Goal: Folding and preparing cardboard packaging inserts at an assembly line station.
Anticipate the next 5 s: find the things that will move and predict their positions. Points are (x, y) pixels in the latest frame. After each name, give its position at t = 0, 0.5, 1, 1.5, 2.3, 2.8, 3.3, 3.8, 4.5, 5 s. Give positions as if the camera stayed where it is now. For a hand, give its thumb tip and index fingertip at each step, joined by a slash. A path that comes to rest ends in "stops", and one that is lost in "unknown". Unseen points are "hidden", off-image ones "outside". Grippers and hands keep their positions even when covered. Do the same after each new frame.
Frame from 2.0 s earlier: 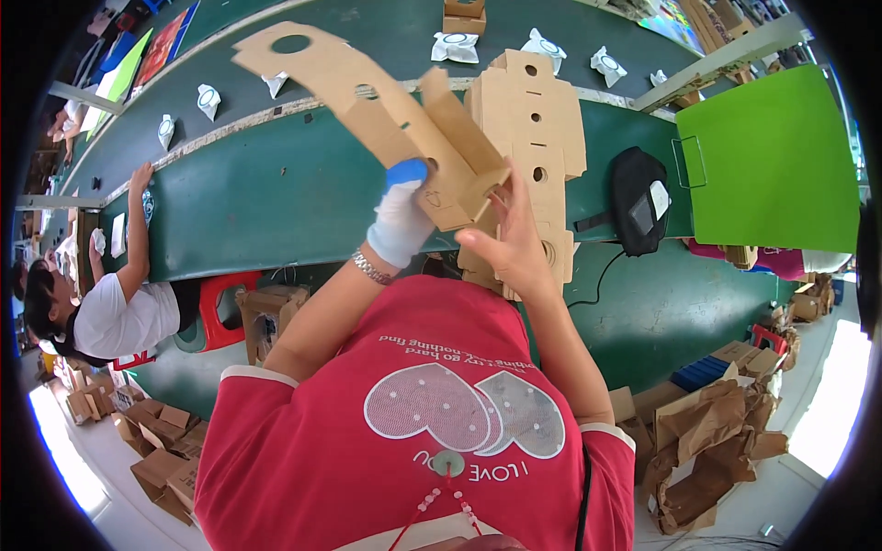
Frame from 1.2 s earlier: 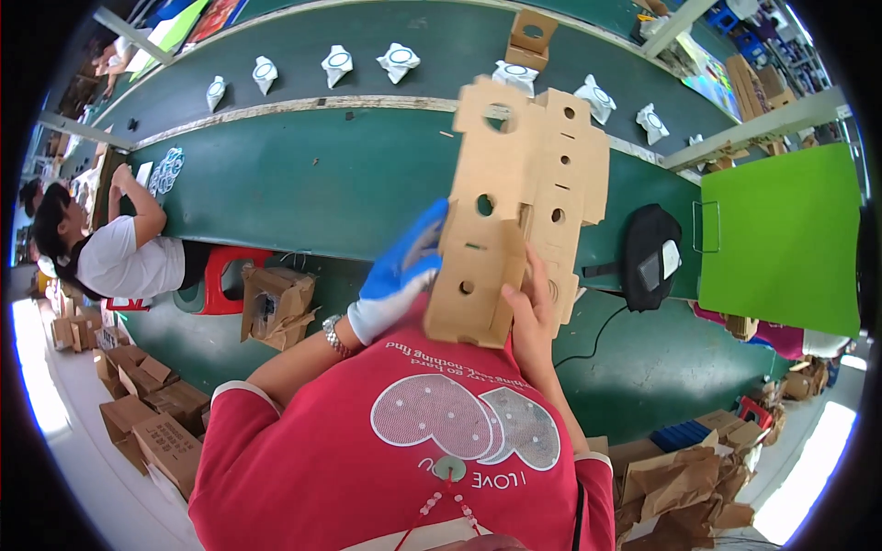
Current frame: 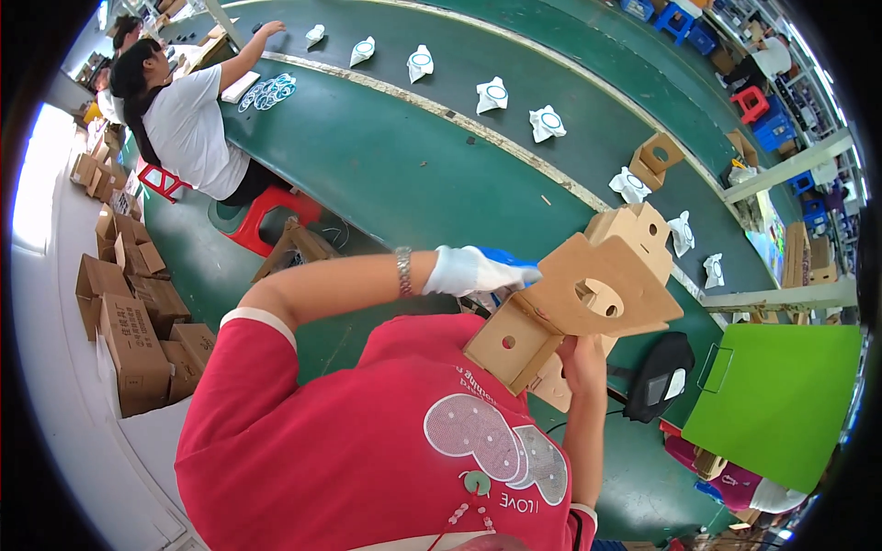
brown die-cut cardboard insert: (551, 310) (532, 358) (607, 322) (629, 333) (618, 332) (588, 352) (598, 353) (604, 351) (607, 352) (596, 349)
left hand: (534, 266)/(526, 294) (539, 331)/(531, 312) (564, 356)/(596, 287) (590, 366)/(640, 302) (592, 360)/(623, 300) (561, 337)/(596, 309) (577, 336)/(578, 318) (565, 336)/(595, 321) (555, 340)/(569, 330) (565, 327)/(589, 308)
right hand: (584, 317)/(557, 310) (538, 342)/(541, 331) (602, 332)/(611, 336) (599, 335)/(609, 336) (600, 335)/(609, 338) (591, 332)/(596, 327) (596, 364)/(608, 344) (586, 350)/(615, 341) (580, 367)/(591, 348) (595, 360)/(605, 339)

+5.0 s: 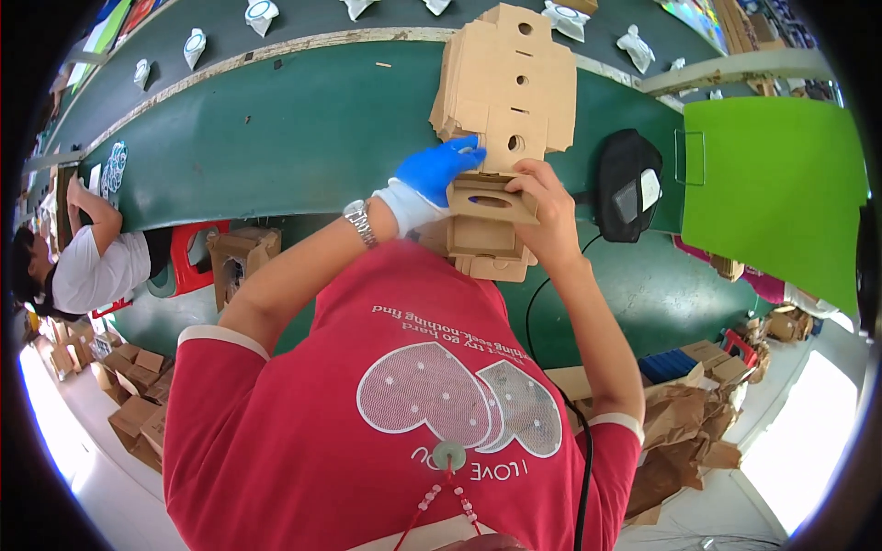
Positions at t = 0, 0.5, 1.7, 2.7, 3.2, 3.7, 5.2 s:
brown die-cut cardboard insert: (488, 214) (512, 165) (663, 65) stops
brown die-cut cardboard insert: (518, 116) (518, 116) (507, 141) (269, 103) (382, 193) (350, 292) (434, 272)
left hand: (468, 189)/(482, 154) (470, 183)/(463, 151) (477, 217)/(458, 187) (243, 45)/(281, 20) (359, 169)/(368, 132) (337, 171)/(355, 156) (444, 191)/(483, 142)
right hand: (523, 210)/(519, 183) (514, 177)/(521, 165) (490, 234)/(541, 216) (407, 143)/(393, 175) (448, 97)/(427, 73) (391, 155)/(370, 159) (518, 166)/(533, 168)

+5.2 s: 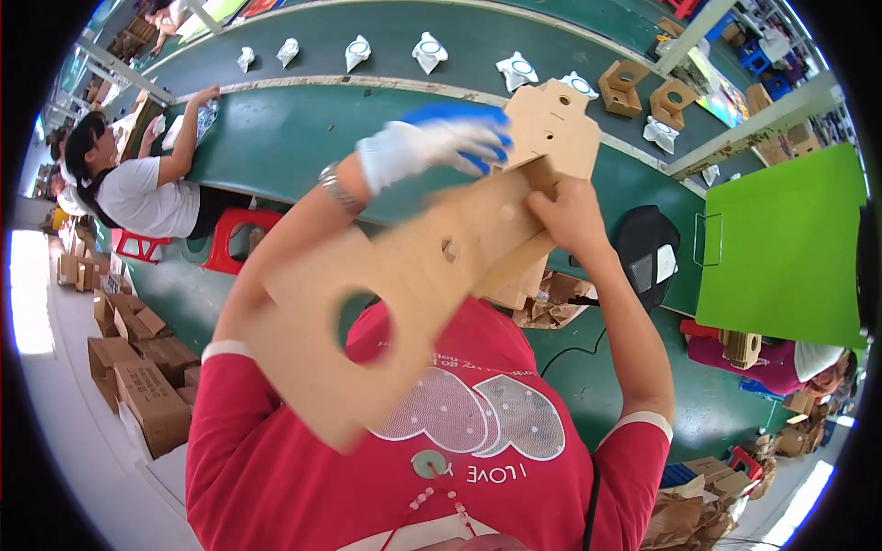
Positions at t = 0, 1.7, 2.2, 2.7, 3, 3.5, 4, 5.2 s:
brown die-cut cardboard insert: (448, 255) (476, 218) (491, 294) (494, 251) (518, 201) (529, 191) (538, 200) (529, 226)
left hand: (468, 162)/(506, 152) (452, 233)/(442, 203) (431, 222)/(454, 220) (485, 192)/(485, 180) (501, 231)/(491, 163) (546, 231)/(546, 157) (547, 233)/(525, 151) (518, 194)/(507, 184)
right hand: (536, 195)/(550, 204) (499, 221)/(492, 219) (524, 226)/(480, 233) (513, 218)/(514, 225) (546, 201)/(566, 204) (547, 200)/(560, 206) (547, 196)/(561, 198) (539, 201)/(553, 182)

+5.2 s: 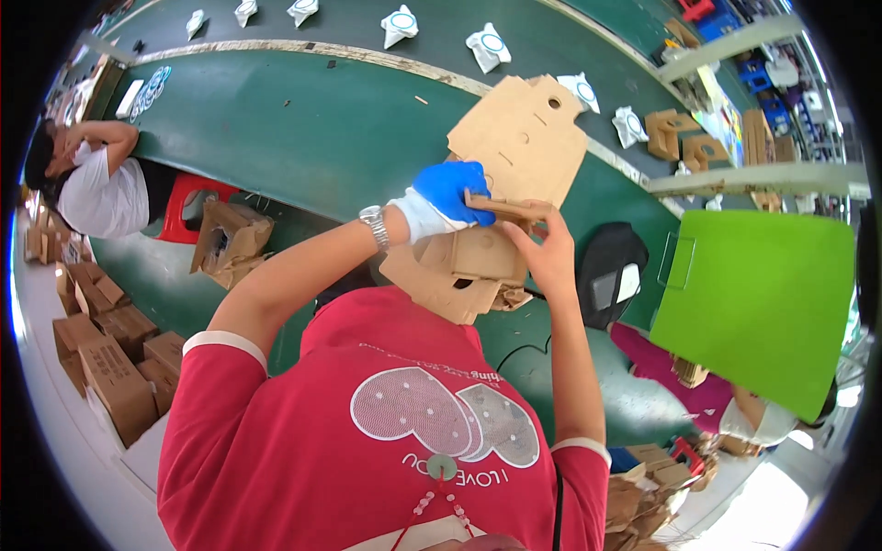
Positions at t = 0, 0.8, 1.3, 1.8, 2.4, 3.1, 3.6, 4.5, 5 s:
brown die-cut cardboard insert: (496, 237) (624, 111) stops
brown die-cut cardboard insert: (513, 158) (483, 191) (498, 194) (538, 200) (459, 253) (443, 327) (454, 312) (441, 308) (507, 148)
left hand: (489, 213)/(478, 199) (431, 241)/(419, 213) (473, 261)/(458, 217) (441, 163)/(483, 181) (439, 222)/(449, 211) (447, 222)/(458, 207) (484, 209)/(475, 173) (464, 252)/(470, 216) (453, 215)/(470, 168)
right hand: (512, 225)/(530, 203) (584, 168)/(591, 163) (484, 283)/(517, 253) (538, 247)/(528, 263) (529, 219)/(533, 181) (513, 259)/(515, 226) (525, 235)/(528, 220) (476, 250)/(481, 236) (542, 215)/(534, 219)

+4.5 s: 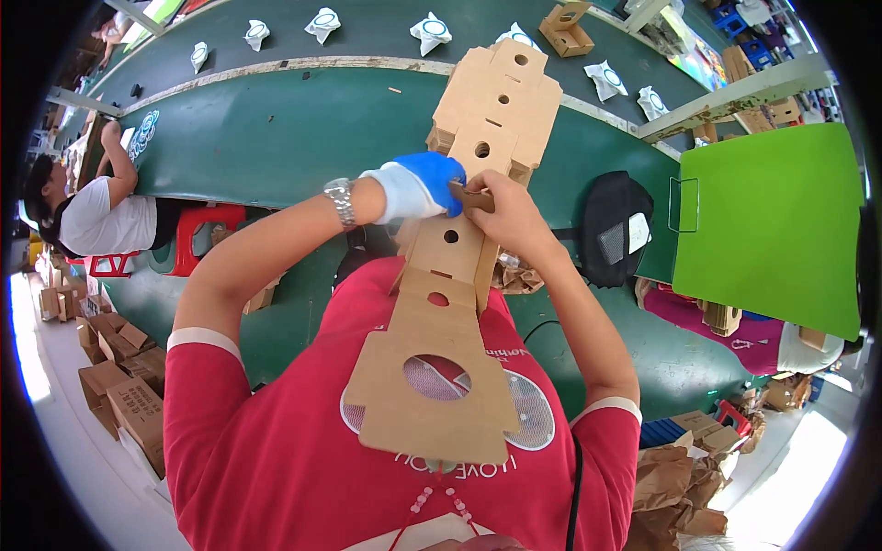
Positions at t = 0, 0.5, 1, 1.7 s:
brown die-cut cardboard insert: (444, 275) (477, 106) (408, 135) (472, 196)
left hand: (457, 215)/(458, 181) (434, 175)/(443, 128) (393, 158)/(411, 141) (411, 172)/(470, 185)
right hand: (468, 209)/(471, 197) (527, 163)/(521, 171) (471, 193)/(470, 181) (518, 198)/(517, 161)

